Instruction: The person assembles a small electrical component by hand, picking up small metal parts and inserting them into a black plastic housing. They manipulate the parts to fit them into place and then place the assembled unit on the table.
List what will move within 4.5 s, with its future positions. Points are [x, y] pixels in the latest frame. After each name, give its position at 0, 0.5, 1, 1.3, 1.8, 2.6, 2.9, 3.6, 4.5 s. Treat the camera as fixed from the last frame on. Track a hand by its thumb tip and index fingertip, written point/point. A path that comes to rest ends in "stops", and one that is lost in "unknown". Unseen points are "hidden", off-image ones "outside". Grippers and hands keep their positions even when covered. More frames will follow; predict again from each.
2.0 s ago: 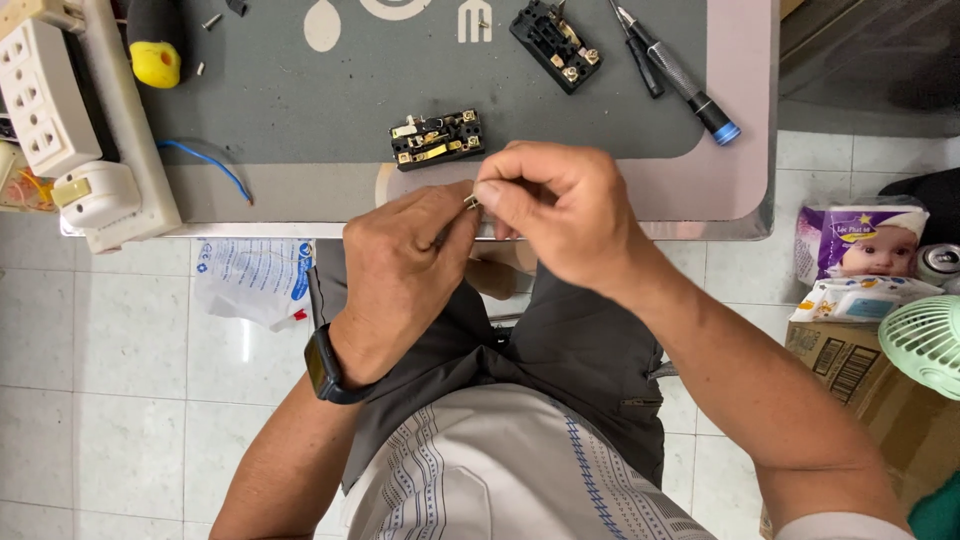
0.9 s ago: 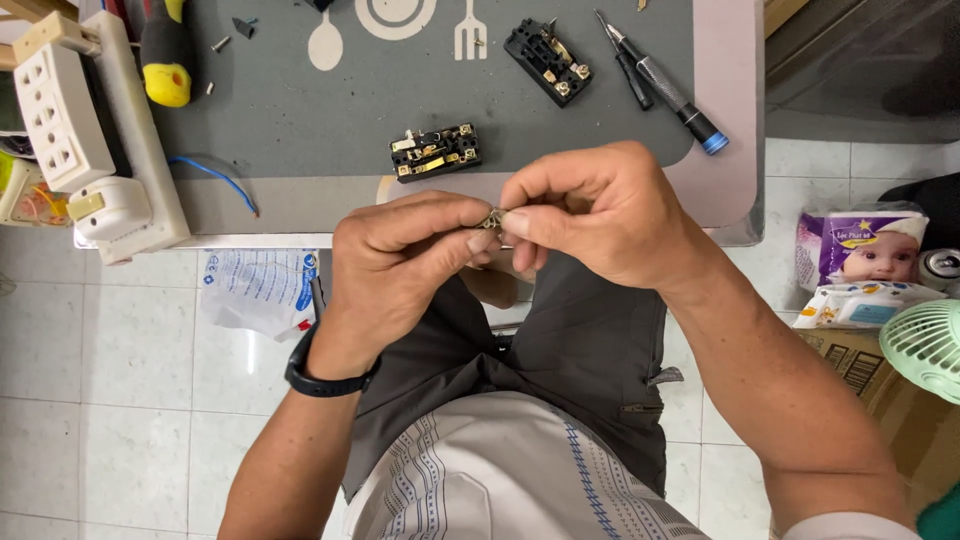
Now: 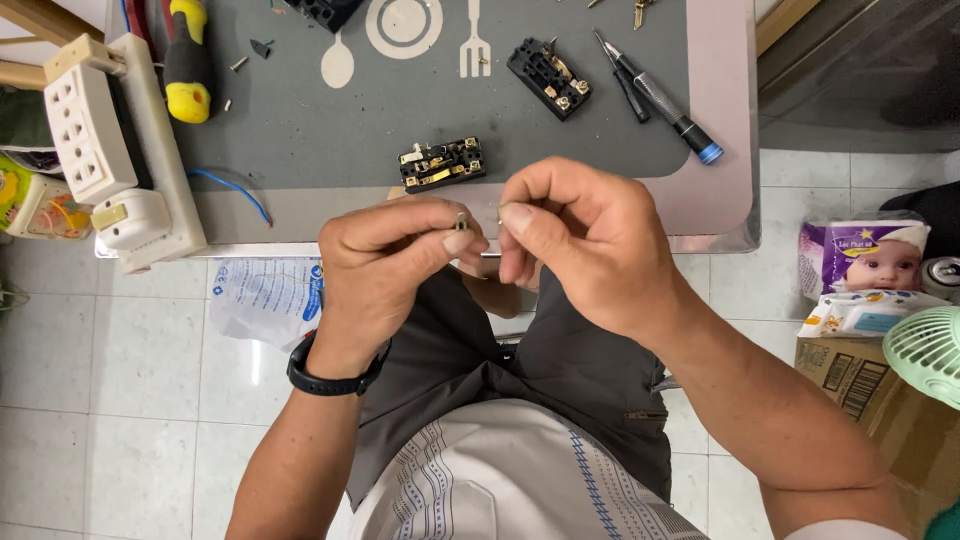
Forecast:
small metal clip: [461, 222] [475, 230] [491, 239] [486, 229] [485, 232] [497, 232] [499, 230] [487, 222] hidden
left hand: [470, 232]/[470, 240] [479, 240]/[478, 235] [486, 248]/[486, 236] [483, 242]/[486, 229] [476, 249]/[480, 225] [487, 247]/[489, 234] [493, 240]/[493, 240] [488, 243]/[494, 229] [468, 239]/[461, 206]
right hand: [511, 211]/[505, 227] [506, 226]/[499, 246] [508, 234]/[498, 252] [507, 229]/[503, 252] [506, 226]/[503, 249] [507, 222]/[501, 241] [512, 224]/[501, 239] [505, 231]/[483, 223] [472, 246]/[479, 252]

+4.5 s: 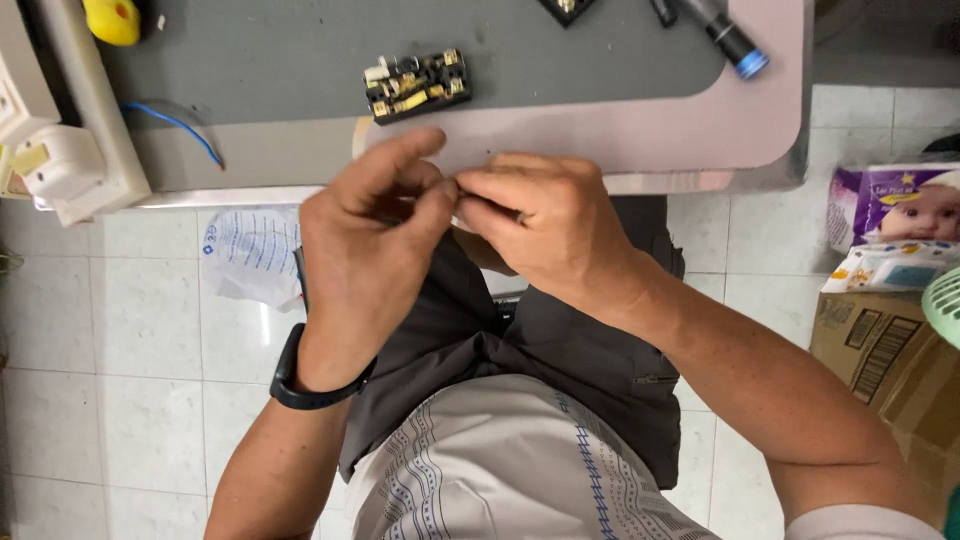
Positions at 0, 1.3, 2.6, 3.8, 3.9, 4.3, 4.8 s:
black switch housing with brass contacts: [417, 85] [408, 79] [401, 86] [415, 101] [418, 104] [412, 100] [419, 115]
small metal clip: hidden [450, 54] [435, 71] hidden hidden hidden [431, 83]
left hand: [450, 182]/[440, 140] [408, 97]/[399, 38] [389, 81]/[405, 60] [388, 65]/[349, 98] [383, 67]/[337, 104] [411, 126]/[405, 74] [417, 113]/[423, 95]
right hand: [456, 191]/[463, 198] [451, 68]/[446, 61] [438, 74]/[431, 69] [447, 75]/[463, 73] [447, 72]/[469, 73] [431, 79]/[435, 64] [433, 99]/[434, 87]

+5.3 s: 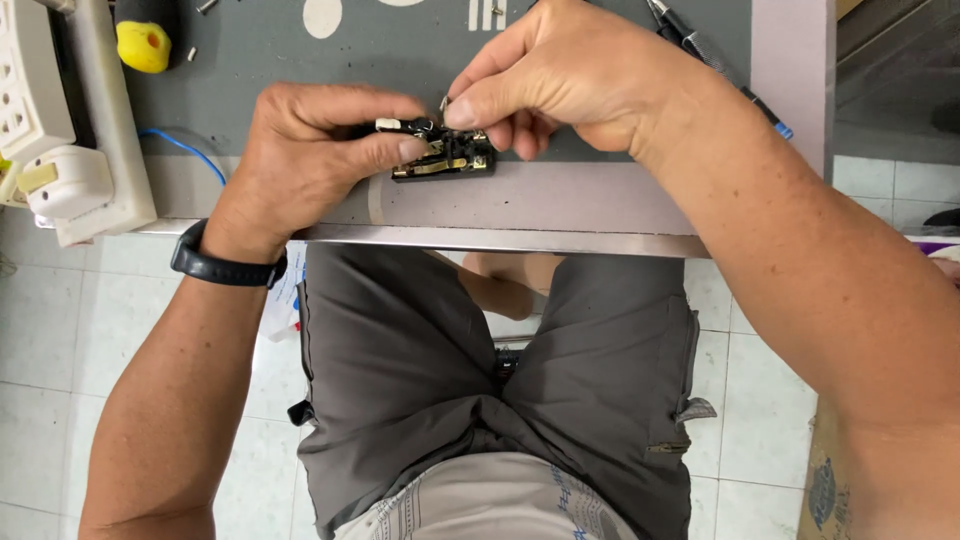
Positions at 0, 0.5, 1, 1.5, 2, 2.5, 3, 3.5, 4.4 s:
black switch housing with brass contacts: [439, 148] [438, 154] [440, 156] [422, 145] [405, 195] [373, 234] [376, 248] [393, 277] [351, 311]
small metal clip: [446, 105] [446, 105] [455, 96] [450, 87] [401, 122] [380, 136] [402, 173] [407, 211] [369, 258]
left hand: [421, 150]/[424, 114] [430, 156]/[438, 130] [427, 186]/[430, 115] [408, 185]/[396, 118] [364, 234]/[373, 134] [322, 277]/[334, 167] [331, 288]/[356, 188] [355, 316]/[373, 213] [338, 343]/[339, 271]
right hand: [448, 121]/[447, 120] [447, 116]/[449, 119] [457, 108]/[460, 114] [455, 104]/[458, 107] [413, 144]/[409, 149] [388, 163]/[399, 171] [418, 191]/[427, 201] [425, 220]/[429, 229] [403, 274]/[398, 285]

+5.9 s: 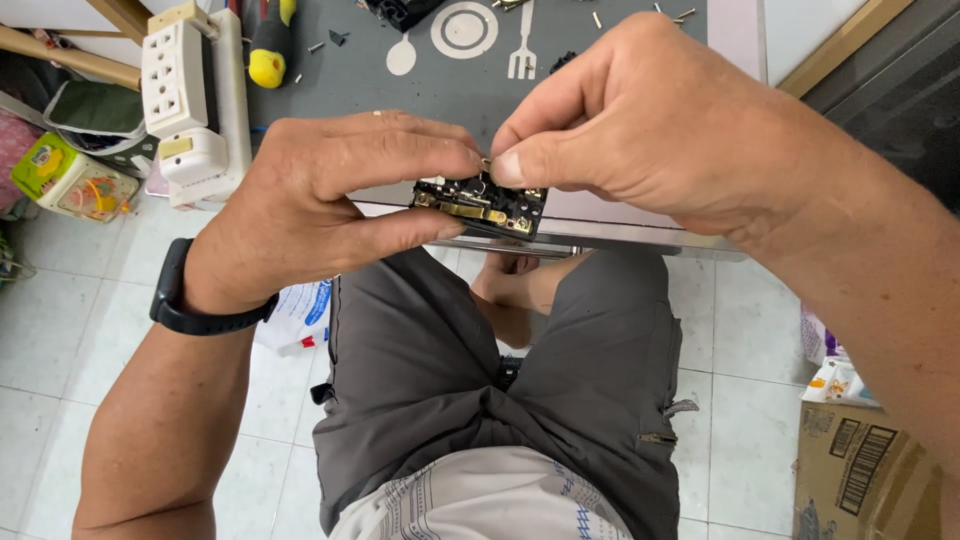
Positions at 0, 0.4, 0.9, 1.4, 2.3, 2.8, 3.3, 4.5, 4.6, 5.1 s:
black switch housing with brass contacts: [478, 204] [470, 205] [464, 214] [472, 217] [480, 218] [479, 211] [472, 199] [461, 224] [458, 234] [471, 228]
small metal clip: [486, 165] [475, 158] [466, 177] [472, 182] [483, 172] [484, 158] [481, 143] [467, 175] [462, 186] [471, 191]
left hand: [461, 229]/[473, 164] [447, 236]/[457, 160] [442, 244]/[449, 169] [445, 247]/[450, 165] [447, 249]/[454, 157] [441, 250]/[447, 142] [432, 237]/[437, 128] [423, 250]/[432, 156] [422, 262]/[431, 172] [441, 251]/[452, 193]
right hand: [503, 164]/[493, 177] [488, 159]/[478, 168] [482, 177]/[469, 172] [489, 179]/[472, 169] [498, 172]/[482, 168] [498, 165]/[481, 167] [496, 151]/[483, 156] [482, 179]/[463, 183] [474, 189]/[458, 191] [488, 193]/[477, 182]

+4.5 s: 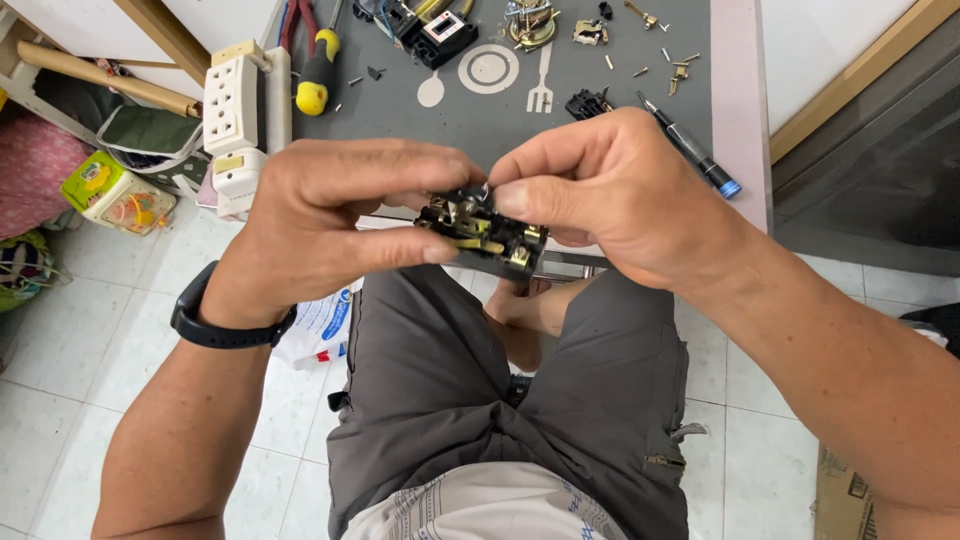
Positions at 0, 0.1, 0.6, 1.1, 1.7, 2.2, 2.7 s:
black switch housing with brass contacts: [482, 231] [478, 239] [490, 236] [500, 172] stops
small metal clip: [487, 191] [483, 199] [490, 206] [500, 156] [497, 159] [495, 156] [499, 165]
left hand: [447, 253]/[459, 172] [446, 264]/[458, 184] [462, 256]/[474, 204] [485, 186]/[496, 151] [490, 186]/[496, 139] [486, 190]/[490, 138] [501, 168]/[508, 149]
right hand: [501, 194]/[484, 197] [494, 202]/[479, 204] [505, 207]/[496, 198] [507, 158]/[500, 159] [506, 157]/[499, 168] [506, 154]/[494, 164] [505, 163]/[501, 176]

